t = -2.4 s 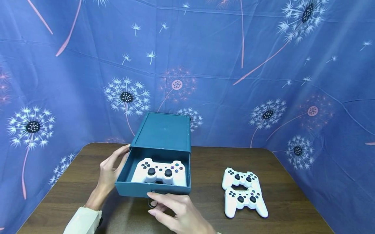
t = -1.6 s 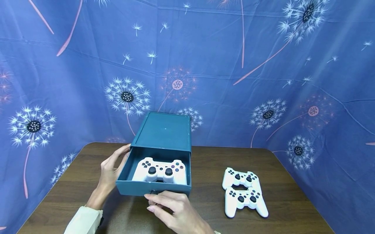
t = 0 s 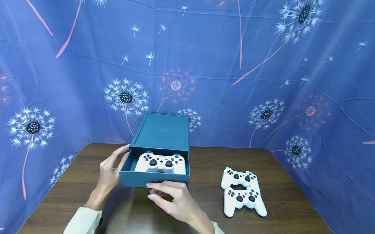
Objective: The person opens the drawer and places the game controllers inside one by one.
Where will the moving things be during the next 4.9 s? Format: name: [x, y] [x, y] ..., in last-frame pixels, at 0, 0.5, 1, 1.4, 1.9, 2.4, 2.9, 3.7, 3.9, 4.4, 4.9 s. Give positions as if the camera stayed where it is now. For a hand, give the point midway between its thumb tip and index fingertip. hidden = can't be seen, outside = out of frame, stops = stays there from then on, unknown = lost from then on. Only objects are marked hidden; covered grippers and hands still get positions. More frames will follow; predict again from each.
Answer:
teal drawer with loop handle: [154, 177] [155, 172] [156, 169] [157, 167] [157, 166] [158, 164] [158, 162] [159, 160] stops
right hand: [151, 194] [152, 189] [152, 184] [152, 182] [153, 180] [153, 177] [154, 175] [155, 172] [155, 170] [155, 169] [156, 167]

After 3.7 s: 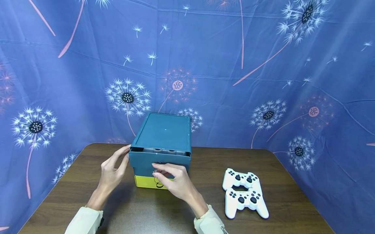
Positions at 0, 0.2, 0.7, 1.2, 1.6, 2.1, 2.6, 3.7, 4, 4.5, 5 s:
right hand: [156, 172] [156, 171] [156, 169] [157, 167] [157, 167] [157, 167] [170, 174] [156, 181] stops

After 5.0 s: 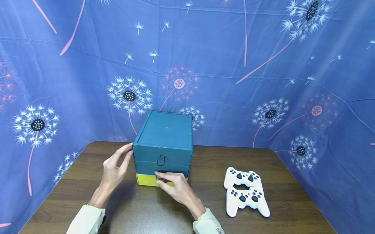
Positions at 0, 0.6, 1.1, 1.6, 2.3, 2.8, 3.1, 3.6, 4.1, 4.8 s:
teal drawer with loop handle: [162, 169] [162, 170] [161, 173] [161, 176] [160, 180] [159, 183] [159, 184] [158, 188] [157, 190] [156, 194]
right hand: [158, 180] [158, 182] [157, 184] [157, 189] [157, 194] [156, 198] [156, 201] [155, 205] [154, 210] [153, 214]

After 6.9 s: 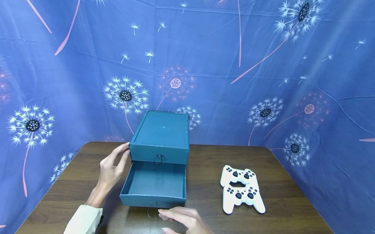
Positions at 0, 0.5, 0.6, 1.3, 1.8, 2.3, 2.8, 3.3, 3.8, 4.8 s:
right hand: [162, 223] [181, 222] [185, 222] [206, 212] [223, 199] [233, 196] [245, 191] [255, 187] [261, 186] [265, 186]

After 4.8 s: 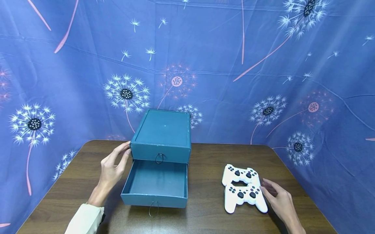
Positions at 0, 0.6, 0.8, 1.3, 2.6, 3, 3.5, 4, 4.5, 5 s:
white game controller: [242, 174] [242, 174] [242, 174] [241, 174] [243, 175] [245, 174] [245, 172] [240, 172] [237, 172] [233, 173]
right hand: [267, 185] [263, 186] [262, 185] [261, 183] [262, 183] [264, 183] [264, 180] [261, 180] [259, 180] [254, 182]

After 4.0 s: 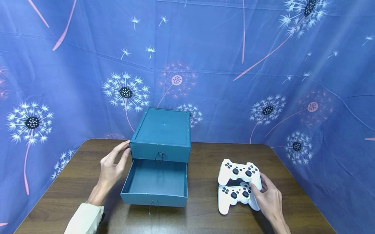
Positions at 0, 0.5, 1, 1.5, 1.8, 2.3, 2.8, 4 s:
white game controller: [240, 171] [237, 171] [233, 172] [228, 174] [223, 174] [213, 174] [202, 173] [187, 171]
right hand: [261, 180] [258, 180] [254, 181] [250, 182] [246, 183] [236, 183] [225, 182] [209, 179]

